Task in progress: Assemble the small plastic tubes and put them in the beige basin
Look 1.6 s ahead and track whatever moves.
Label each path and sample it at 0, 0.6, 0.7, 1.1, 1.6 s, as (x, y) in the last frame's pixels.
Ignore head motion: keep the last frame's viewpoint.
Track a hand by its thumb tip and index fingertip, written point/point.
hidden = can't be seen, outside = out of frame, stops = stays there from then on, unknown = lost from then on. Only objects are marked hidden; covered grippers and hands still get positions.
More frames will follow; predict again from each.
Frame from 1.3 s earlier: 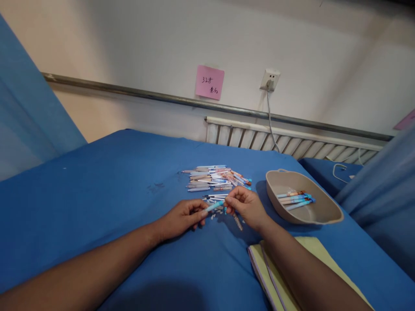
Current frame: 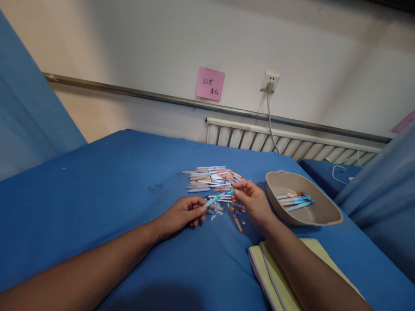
right hand: (233, 192)/(235, 189) (231, 193)/(234, 191) (230, 194)/(234, 192) (228, 200)/(229, 198) (224, 199)/(225, 194)

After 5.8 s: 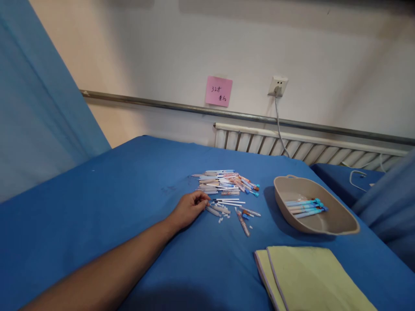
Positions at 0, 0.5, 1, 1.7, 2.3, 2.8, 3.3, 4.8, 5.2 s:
thin white pen refill: (231, 202) (231, 202) (228, 202) (225, 202) (228, 202) (231, 200) (226, 200) (228, 192) (228, 195)
translucent grey pen grip tube: (214, 212) (214, 212) (214, 212) (214, 212) (214, 212) (214, 212) (214, 212) (214, 215) (208, 192)
left hand: (208, 202)/(210, 202) (208, 202)/(210, 202) (208, 201)/(210, 200) (209, 200)/(210, 199) (209, 202)/(211, 201) (210, 201)/(211, 201) (211, 202)/(212, 202) (212, 214)/(213, 213) (202, 194)/(204, 191)

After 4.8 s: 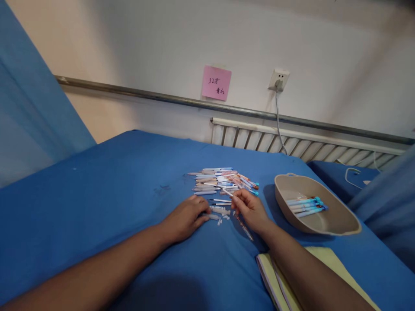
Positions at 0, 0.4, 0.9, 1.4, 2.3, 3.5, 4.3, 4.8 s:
thin white pen refill: (229, 194) (228, 196) (228, 197) (229, 200) (225, 211) (232, 201) (232, 201) (222, 201)
translucent grey pen grip tube: (213, 217) (206, 192) (206, 193) (205, 195) (211, 209) (205, 197) (206, 197) (208, 199)
left hand: (211, 217)/(212, 216) (201, 195)/(202, 192) (201, 195)/(202, 192) (202, 198)/(204, 194) (210, 211)/(213, 210) (202, 198)/(201, 194) (204, 198)/(203, 197) (205, 201)/(205, 200)
right hand: (233, 198)/(232, 202) (233, 200)/(232, 204) (234, 201)/(233, 204) (233, 202)/(230, 204) (222, 213)/(218, 207) (235, 202)/(233, 205) (235, 202)/(234, 205) (229, 212)/(222, 200)

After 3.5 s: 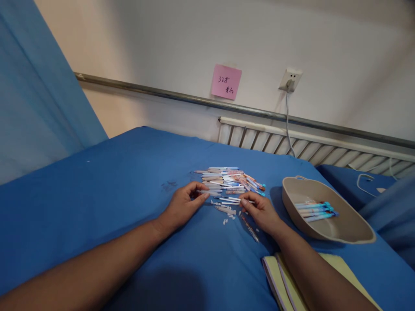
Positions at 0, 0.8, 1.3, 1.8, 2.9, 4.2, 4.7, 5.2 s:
thin white pen refill: (239, 200) (238, 200) (229, 199) (230, 201) hidden hidden hidden hidden
translucent grey pen grip tube: (211, 194) (212, 194) (214, 196) (213, 195) (212, 194) (211, 191) (210, 194) (213, 203)
thin white pen refill: (230, 198) (230, 198) (230, 198) (230, 198) (230, 198) (233, 195) (227, 200) (220, 206)
left hand: (209, 194)/(208, 191) (210, 195)/(209, 194) (212, 197)/(211, 196) (211, 195)/(210, 194) (212, 194)/(209, 194) (209, 193)/(206, 190) (210, 197)/(209, 194) (215, 206)/(214, 203)
right hand: (242, 201)/(239, 203) (241, 201)/(240, 204) (235, 210)/(228, 198) (237, 208)/(230, 202) (245, 199)/(241, 198) (244, 200)/(239, 199) (239, 203)/(234, 205) (233, 207)/(230, 208)

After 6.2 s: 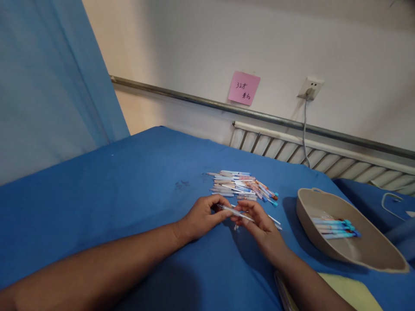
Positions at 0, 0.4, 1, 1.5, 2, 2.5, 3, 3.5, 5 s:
thin white pen refill: (243, 216) (246, 215) (241, 197) (241, 196) (239, 195) (239, 195) (242, 196) (244, 199) hidden
pinkish patterned pen barrel: (263, 237) (263, 237) (263, 237) (255, 224) (256, 201) (260, 194) (263, 194) (265, 197) (246, 212)
right hand: (243, 216)/(240, 206) (262, 208)/(246, 199) (262, 215)/(265, 221) (260, 230)/(258, 225) (258, 204)/(255, 204) (266, 198)/(267, 199) (271, 192)/(269, 192) (272, 191)/(269, 190) (247, 216)/(244, 215)

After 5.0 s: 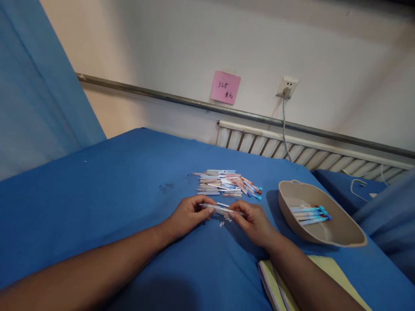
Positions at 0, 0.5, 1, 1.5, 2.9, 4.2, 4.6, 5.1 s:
translucent grey pen grip tube: (211, 206) (213, 206) (215, 209) (213, 212) (214, 205) (293, 203) hidden hidden
pinkish patterned pen barrel: (230, 211) (229, 212) (229, 213) (228, 215) (226, 208) (304, 203) hidden hidden
left hand: (216, 211)/(216, 208) (216, 210)/(218, 198) (215, 208)/(215, 209) (216, 216)/(216, 210) (217, 208)/(216, 205) (219, 208)/(218, 205) (213, 200)/(212, 197) (212, 201)/(212, 199)
right hand: (231, 215)/(228, 214) (230, 213)/(230, 218) (230, 215)/(228, 218) (230, 217)/(228, 218) (228, 214)/(226, 211) (312, 214)/(307, 210) (285, 194)/(278, 192) (254, 194)/(253, 195)

